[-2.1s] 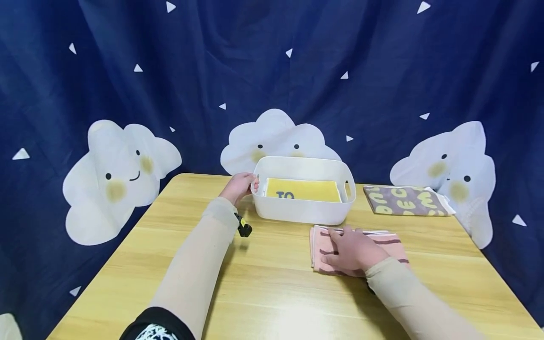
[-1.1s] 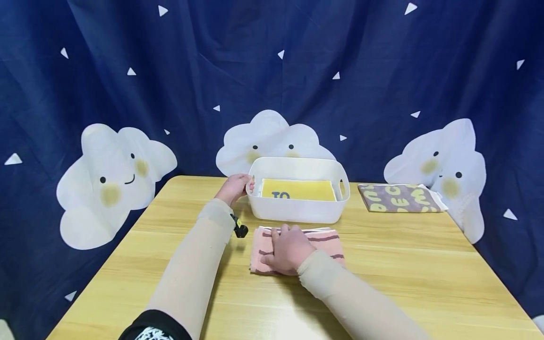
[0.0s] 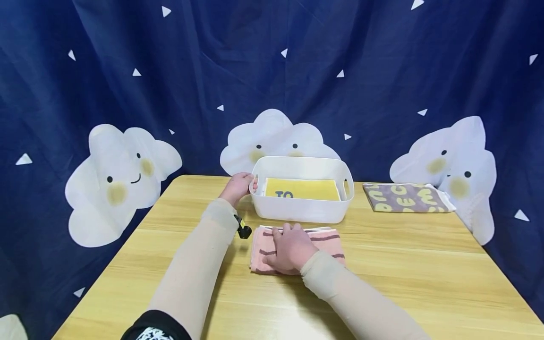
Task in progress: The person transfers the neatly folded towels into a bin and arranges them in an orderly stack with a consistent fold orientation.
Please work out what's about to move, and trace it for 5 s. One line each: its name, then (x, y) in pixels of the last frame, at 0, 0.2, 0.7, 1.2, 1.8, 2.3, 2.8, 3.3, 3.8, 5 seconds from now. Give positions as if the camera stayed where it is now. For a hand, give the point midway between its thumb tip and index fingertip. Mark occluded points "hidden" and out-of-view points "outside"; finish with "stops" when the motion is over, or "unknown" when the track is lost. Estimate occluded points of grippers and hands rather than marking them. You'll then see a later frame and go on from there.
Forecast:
pink towel with wavy stripes: (297, 250) (298, 251) (298, 251) (298, 251) (298, 251) (299, 250) (298, 252) (296, 246) (297, 234) (302, 190)
left hand: (253, 177) (253, 177) (248, 179) (248, 200) (257, 241) (258, 252) (256, 253) (253, 246) (254, 234) (255, 189)
right hand: (266, 245) (267, 245) (268, 246) (291, 238) (342, 247) (339, 249) (339, 251) (333, 242) (340, 230) (347, 191)

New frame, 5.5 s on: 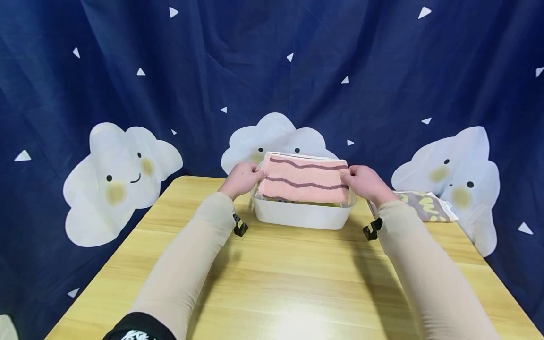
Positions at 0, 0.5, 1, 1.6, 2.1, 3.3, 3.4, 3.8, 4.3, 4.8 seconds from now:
pink towel with wavy stripes: (304, 178) (305, 183) (302, 194) stops
gray towel with yellow letters: (413, 207) (413, 207) (413, 207) (413, 207) (413, 207) (410, 206) (410, 206) (410, 207) (405, 220) (394, 235)
right hand: (343, 178) (342, 184) (340, 186) (340, 183) (340, 183) (392, 195) (395, 198) (391, 208) (386, 219) (378, 237)

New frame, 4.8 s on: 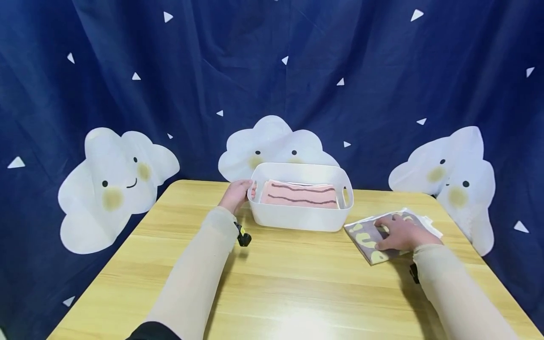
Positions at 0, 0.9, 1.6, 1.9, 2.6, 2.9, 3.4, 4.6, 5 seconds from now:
gray towel with yellow letters: (392, 235) (360, 255) (318, 259) (304, 257) (303, 257) (303, 257) (303, 257) (301, 258) (301, 252)
left hand: (252, 183) (251, 182) (251, 182) (252, 182) (249, 184) (250, 201) (256, 239) (256, 257) (253, 249)
right hand: (376, 238) (339, 257) (299, 261) (285, 256) (298, 250) (333, 246) (342, 255) (340, 256) (340, 251)

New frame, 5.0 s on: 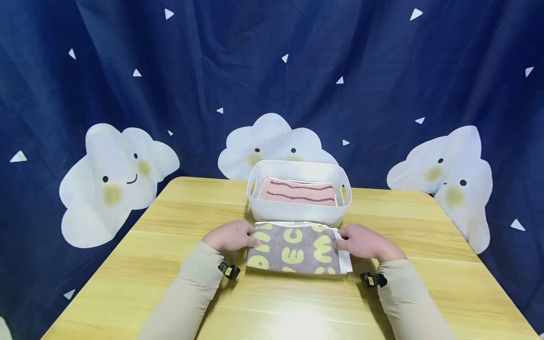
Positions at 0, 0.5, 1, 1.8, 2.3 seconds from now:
gray towel with yellow letters: (299, 248) (296, 236) (296, 223) (298, 186) (296, 178)
left hand: (252, 245) (246, 234) (248, 222) (255, 184) (258, 174)
right hand: (337, 247) (335, 236) (339, 223) (337, 188) (334, 177)

